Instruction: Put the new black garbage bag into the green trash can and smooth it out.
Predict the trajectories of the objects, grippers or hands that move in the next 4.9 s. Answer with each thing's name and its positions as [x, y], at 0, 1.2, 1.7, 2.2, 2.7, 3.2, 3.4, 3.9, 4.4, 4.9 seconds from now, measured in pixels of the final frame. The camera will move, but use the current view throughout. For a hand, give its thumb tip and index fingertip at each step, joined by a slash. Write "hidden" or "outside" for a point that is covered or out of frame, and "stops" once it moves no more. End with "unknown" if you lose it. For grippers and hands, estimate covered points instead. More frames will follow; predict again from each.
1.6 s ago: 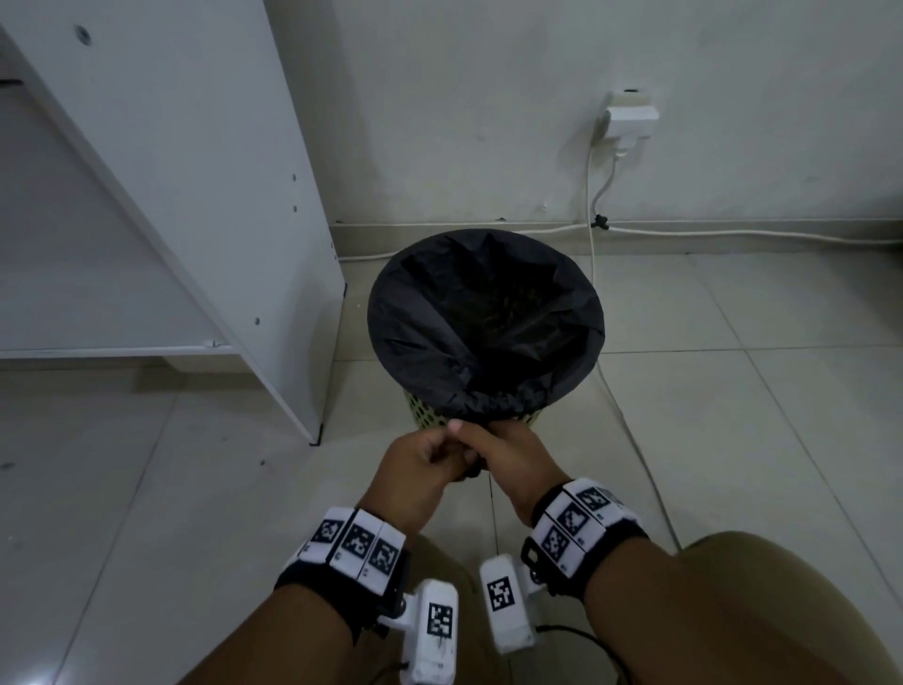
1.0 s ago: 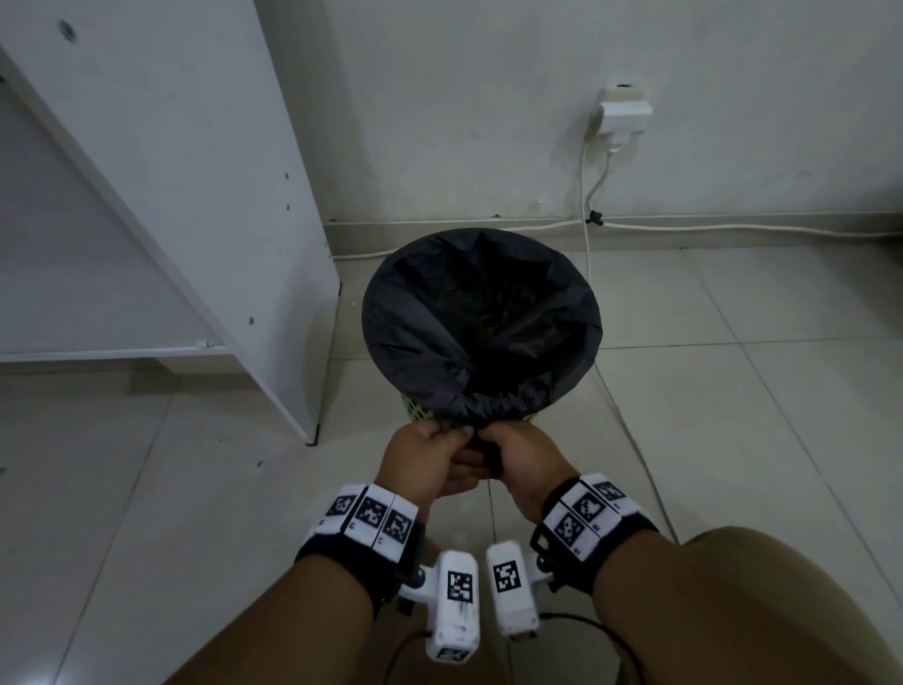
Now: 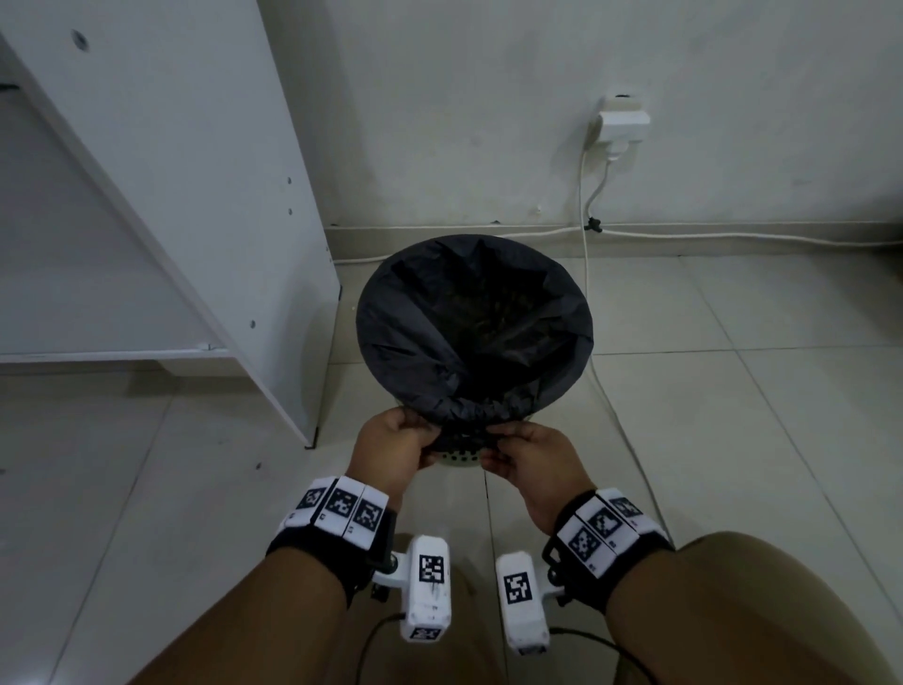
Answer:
black garbage bag: [476, 333] [474, 332] [474, 333] [475, 332] [461, 324] [458, 319] [476, 319] stops
green perforated trash can: [473, 359] [473, 357] [471, 358] [472, 359] [460, 357] [456, 347] [470, 350] stops
left hand: [433, 432]/[438, 430] [452, 430]/[452, 441] [451, 434]/[460, 444] [458, 429]/[457, 435] [427, 411]/[434, 419] [390, 399]/[394, 398] [391, 392]/[391, 383] [389, 393]/[383, 378] [410, 371]/[396, 371] [406, 366]/[414, 371]
right hand: [500, 444]/[486, 436] [487, 430]/[486, 433] [472, 437]/[457, 447] [471, 440]/[460, 445] [504, 412]/[536, 439] [487, 409]/[496, 397] [484, 414]/[498, 407] [471, 418]/[491, 413] [469, 416]/[490, 411] [464, 412]/[489, 410]

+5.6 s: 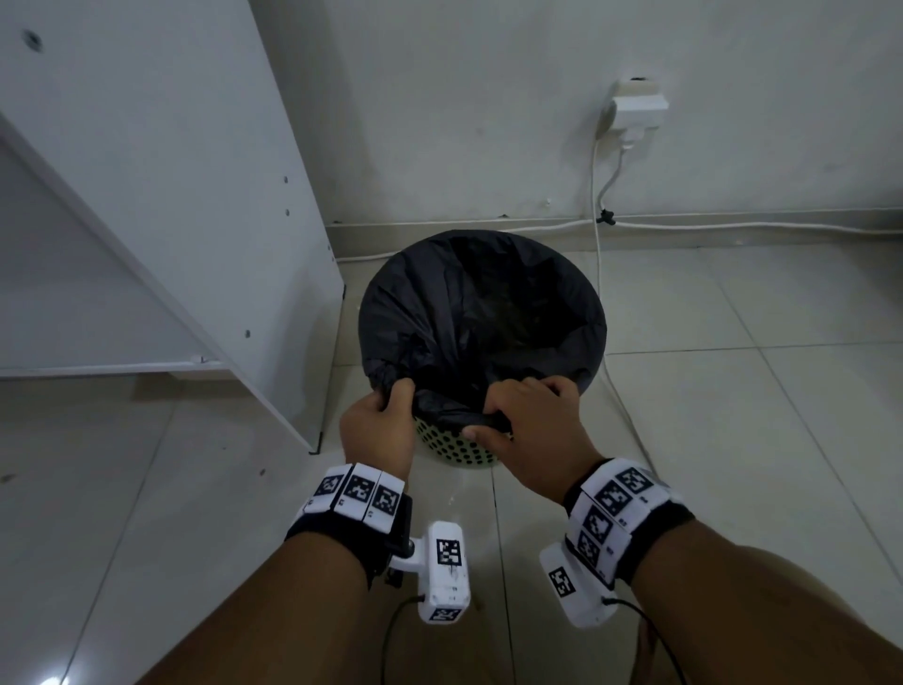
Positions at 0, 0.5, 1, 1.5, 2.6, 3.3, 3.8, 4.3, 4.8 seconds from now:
left hand: [405, 379]/[403, 424] [410, 378]/[413, 387] [402, 373]/[409, 419] [403, 375]/[386, 380] [406, 371]/[417, 395] [408, 368]/[404, 367] [411, 368]/[412, 371] [412, 363]/[391, 362] [405, 359]/[382, 359]
right hand: [466, 427]/[493, 423] [467, 425]/[494, 422] [469, 423]/[491, 424] [493, 428]/[516, 426] [491, 422]/[519, 425] [490, 420]/[523, 425] [488, 420]/[522, 423] [488, 418]/[521, 423] [502, 405]/[506, 410]

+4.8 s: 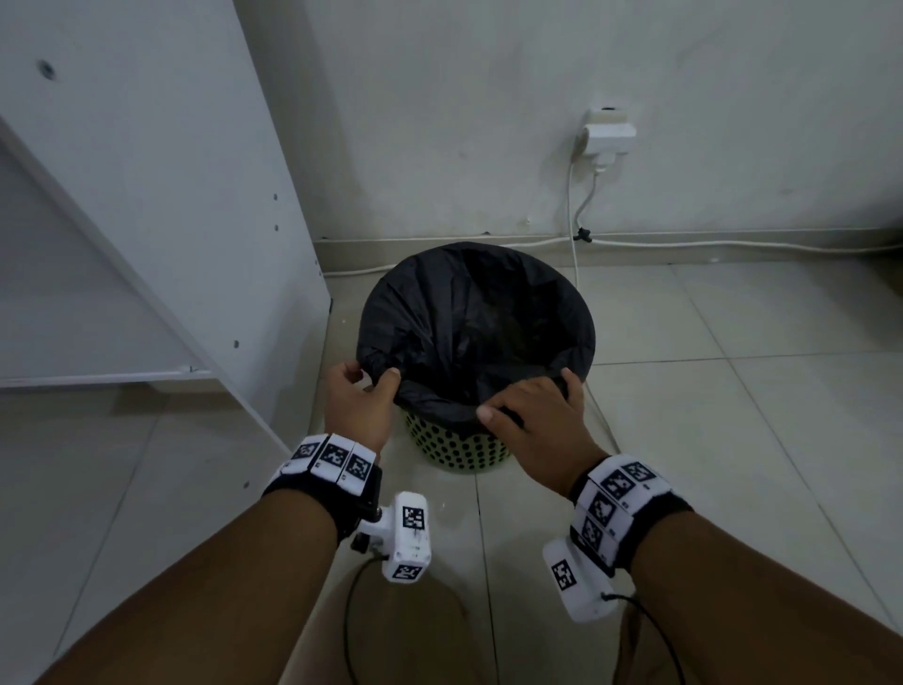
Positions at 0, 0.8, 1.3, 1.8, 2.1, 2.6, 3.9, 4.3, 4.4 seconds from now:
black garbage bag: [476, 335] [462, 336] [462, 341] [463, 342] [465, 344] [463, 348] [478, 349] stops
left hand: [390, 368]/[368, 368] [433, 397]/[435, 407] [397, 387]/[399, 387] [417, 395]/[424, 402] [396, 388]/[400, 386] [401, 391]/[414, 398] [435, 420]/[435, 409] [408, 403]/[408, 398] [416, 404]/[418, 400]
right hand: [482, 410]/[487, 416] [524, 389]/[522, 387] [535, 388]/[533, 393] [504, 410]/[506, 408] [510, 412]/[508, 410] [514, 416]/[517, 418] [506, 409]/[499, 423] [531, 406]/[531, 406] [524, 411]/[527, 408]

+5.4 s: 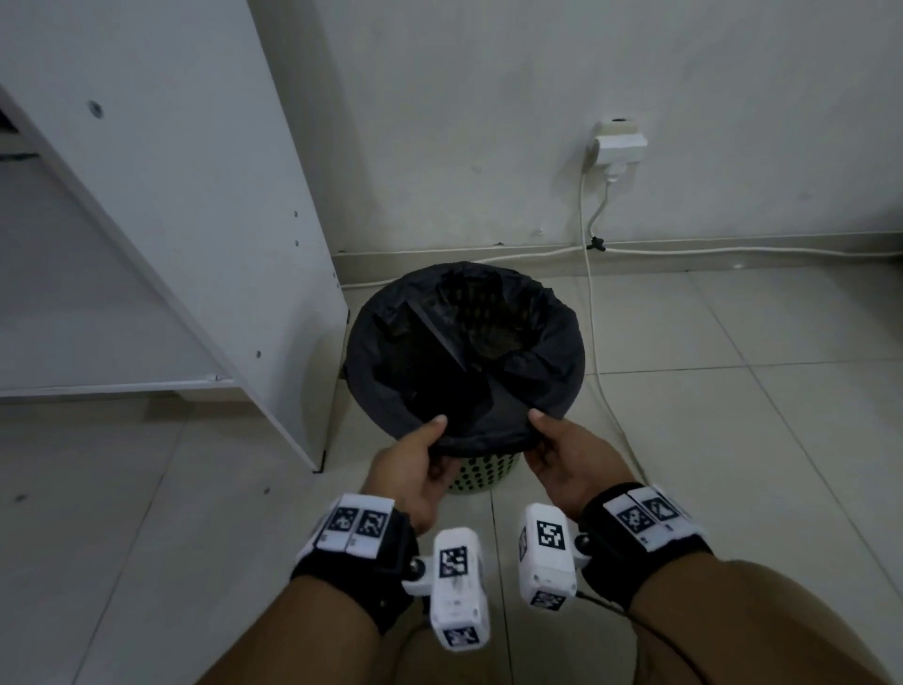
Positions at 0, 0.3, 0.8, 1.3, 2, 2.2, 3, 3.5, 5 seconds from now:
black garbage bag: [466, 357] [469, 357] [474, 356] [473, 372] [474, 426] [479, 427] [460, 450] [465, 456] [434, 445]
green perforated trash can: [467, 387] [470, 386] [473, 386] [472, 386] [474, 432] [479, 432] [445, 447] [442, 448] [433, 450]
left hand: [448, 422]/[445, 423] [440, 425]/[438, 423] [447, 420]/[442, 422] [443, 458]/[431, 440] [362, 375]/[371, 357] [359, 393]/[370, 382] [320, 410]/[340, 384] [318, 411]/[339, 386] [421, 380]/[416, 395]
right hand: [525, 416]/[528, 411] [514, 423]/[513, 425] [526, 416]/[530, 413] [553, 421]/[548, 415] [581, 410]/[581, 398] [584, 394]/[603, 377] [396, 387]/[372, 403] [481, 372]/[439, 373] [542, 388]/[541, 385]

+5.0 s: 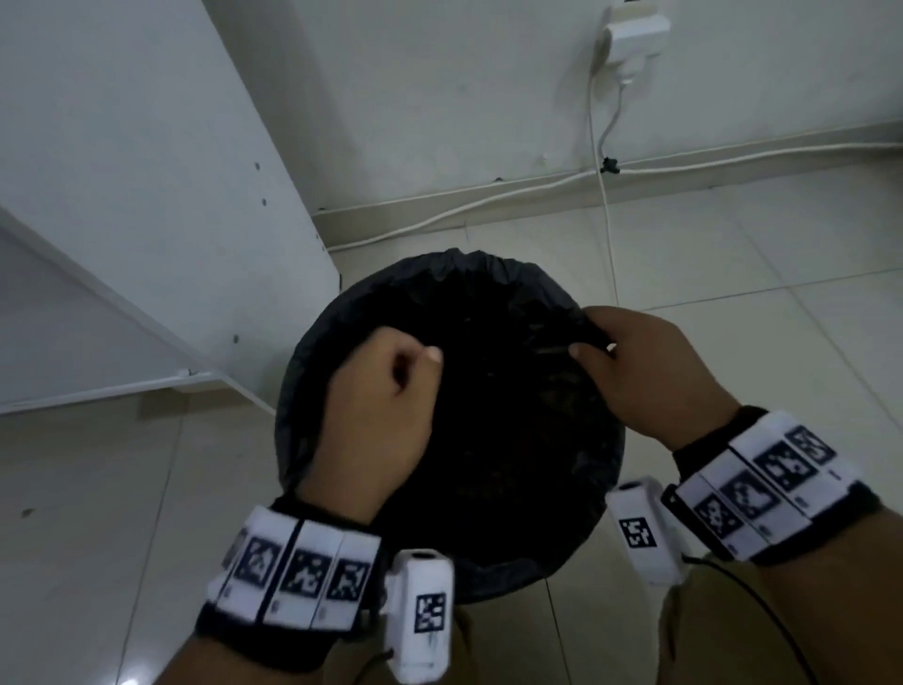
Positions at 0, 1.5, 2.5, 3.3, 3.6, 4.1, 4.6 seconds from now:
black garbage bag: [453, 421] [462, 407] [498, 402] [504, 396] [475, 371] [447, 368] [430, 330]
green perforated trash can: [453, 427] [463, 411] [490, 406] [492, 396] [475, 376] [447, 374] [433, 354]
left hand: [429, 349]/[426, 368] [509, 355]/[500, 367] [332, 410]/[331, 360] [342, 406]/[341, 351] [323, 375]/[325, 326] [293, 376]/[312, 348] [316, 383]/[329, 370]
right hand: [574, 341]/[572, 337] [593, 316]/[586, 310] [481, 398]/[499, 399] [432, 326]/[410, 339] [452, 325]/[440, 338] [570, 354]/[563, 352] [547, 309]/[532, 315]

